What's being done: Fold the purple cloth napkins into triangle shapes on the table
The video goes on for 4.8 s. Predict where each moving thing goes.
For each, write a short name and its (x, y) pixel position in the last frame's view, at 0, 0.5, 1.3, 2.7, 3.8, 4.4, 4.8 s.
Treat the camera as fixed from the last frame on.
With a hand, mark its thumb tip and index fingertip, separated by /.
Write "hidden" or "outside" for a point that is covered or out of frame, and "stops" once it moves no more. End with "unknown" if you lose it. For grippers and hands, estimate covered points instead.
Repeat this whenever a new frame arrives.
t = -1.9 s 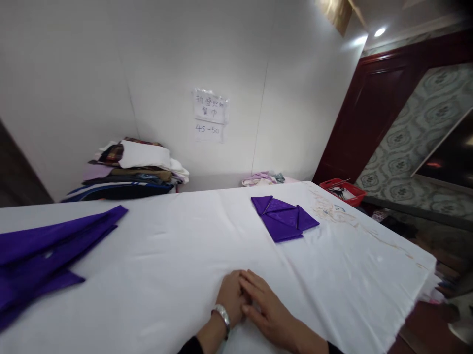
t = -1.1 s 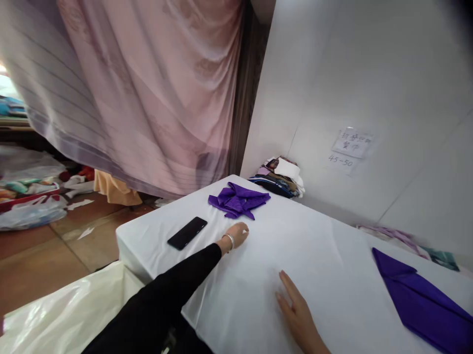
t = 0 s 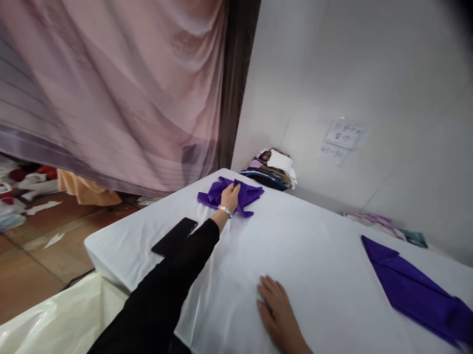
purple cloth napkin: (236, 196) (303, 271) (281, 283) (281, 275) (285, 286) (277, 290) (277, 291)
left hand: (240, 185)/(243, 189) (287, 212)/(290, 217) (301, 271)/(294, 252) (267, 262)/(264, 261) (250, 256)/(247, 243) (273, 260)/(274, 257) (308, 281)/(299, 284)
right hand: (262, 303)/(258, 287) (320, 284)/(302, 275) (320, 282)/(304, 272) (264, 280)/(268, 262) outside outside outside/(334, 335)

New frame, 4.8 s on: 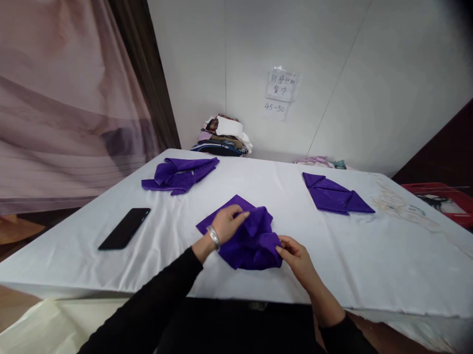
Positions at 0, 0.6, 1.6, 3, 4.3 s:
purple cloth napkin: (247, 236) (255, 241) (243, 216) (239, 219) (239, 227)
left hand: (251, 215)/(247, 220) (229, 213)/(229, 208) (204, 209)/(198, 204) (206, 180)/(204, 179) (201, 220)/(195, 211)
right hand: (277, 250)/(274, 239) (294, 255)/(290, 247) (292, 230)/(298, 214) (288, 193)/(295, 184) (296, 220)/(292, 218)

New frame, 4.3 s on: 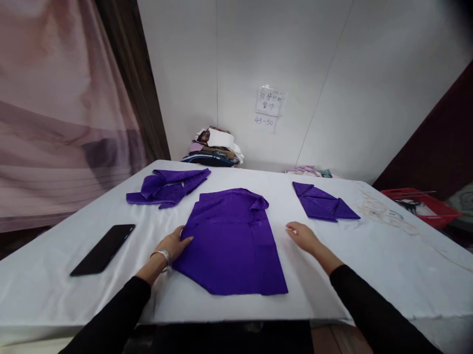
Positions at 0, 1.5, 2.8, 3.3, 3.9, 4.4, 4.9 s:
purple cloth napkin: (232, 241) (236, 236) (238, 238) (242, 236) (244, 234) (245, 259) (243, 240)
left hand: (192, 235)/(185, 226) (186, 255)/(183, 240) (171, 279)/(180, 257) (177, 270)/(175, 271) (183, 245)/(183, 245) unknown
right hand: (289, 230)/(285, 228) (273, 295)/(257, 282) (309, 304)/(292, 280) (300, 321)/(288, 296) (304, 289)/(296, 284) (332, 303)/(330, 311) (300, 222)/(299, 220)

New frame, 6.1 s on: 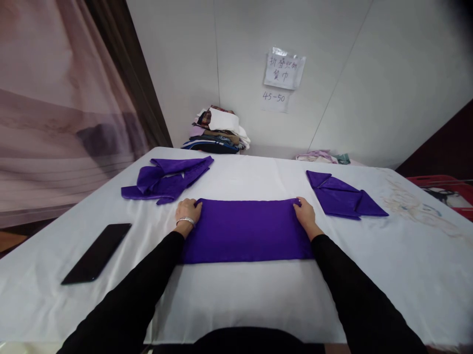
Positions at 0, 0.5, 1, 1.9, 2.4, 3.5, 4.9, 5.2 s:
left hand: (201, 203)/(197, 205) (199, 202)/(194, 197) (213, 236)/(206, 221) (222, 211)/(211, 202) (221, 210)/(210, 200) (228, 235)/(218, 221) (227, 204)/(225, 198) (224, 204)/(223, 201)
right hand: (295, 204)/(297, 198) (291, 207)/(293, 196) (289, 242)/(288, 227) (234, 215)/(239, 203) (269, 216)/(275, 204) (259, 245)/(263, 227) (288, 206)/(287, 197) (280, 206)/(275, 200)

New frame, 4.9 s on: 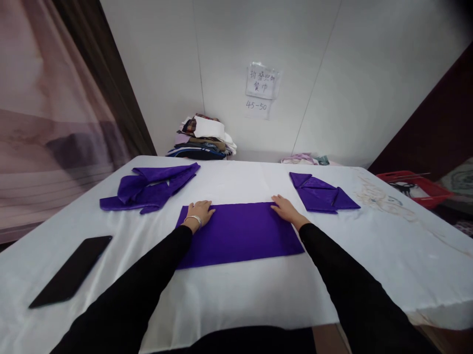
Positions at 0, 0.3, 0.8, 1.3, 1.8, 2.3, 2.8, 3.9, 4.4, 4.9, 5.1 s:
purple cloth napkin: (240, 232) (237, 231) (233, 206) (235, 223) (239, 240) (234, 234) (248, 237) (238, 236) (235, 235) (236, 237) (233, 239)
left hand: (214, 209)/(212, 203) (212, 209)/(211, 207) (203, 187)/(204, 185) (195, 244)/(204, 242) (203, 252)/(202, 244) (224, 223)/(215, 210) (229, 223)/(219, 211) (226, 236)/(218, 222) (225, 233)/(216, 220) (199, 252)/(189, 235) (177, 249)/(169, 236)
right hand: (274, 206)/(272, 198) (266, 207)/(262, 202) (276, 189)/(271, 186) (291, 238)/(285, 239) (272, 254)/(267, 241) (236, 220)/(240, 208) (279, 213)/(285, 206) (232, 234)/(238, 218) (298, 242)/(303, 229) (256, 257)/(259, 236) (287, 251)/(291, 235)

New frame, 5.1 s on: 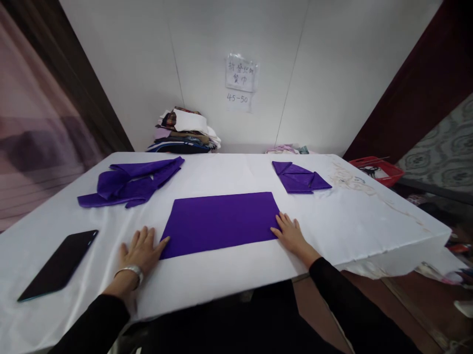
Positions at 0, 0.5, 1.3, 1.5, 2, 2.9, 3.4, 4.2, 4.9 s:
purple cloth napkin: (222, 222) (223, 221) (231, 220) (230, 221) (206, 227) (205, 231) (199, 235) (192, 222) (220, 224)
left hand: (168, 236)/(158, 226) (215, 204)/(209, 195) (194, 200)/(193, 195) (191, 203)/(190, 200) (158, 226)/(157, 224) (155, 232)/(159, 217) (155, 235)/(155, 215) (134, 204)/(135, 183) (163, 256)/(174, 254)
right hand: (270, 227)/(274, 214) (218, 205)/(221, 196) (261, 216)/(258, 206) (256, 240)/(251, 229) (246, 248)/(240, 236) (178, 315)/(180, 264) (205, 230)/(202, 210) (240, 186)/(238, 186) (278, 224)/(270, 225)

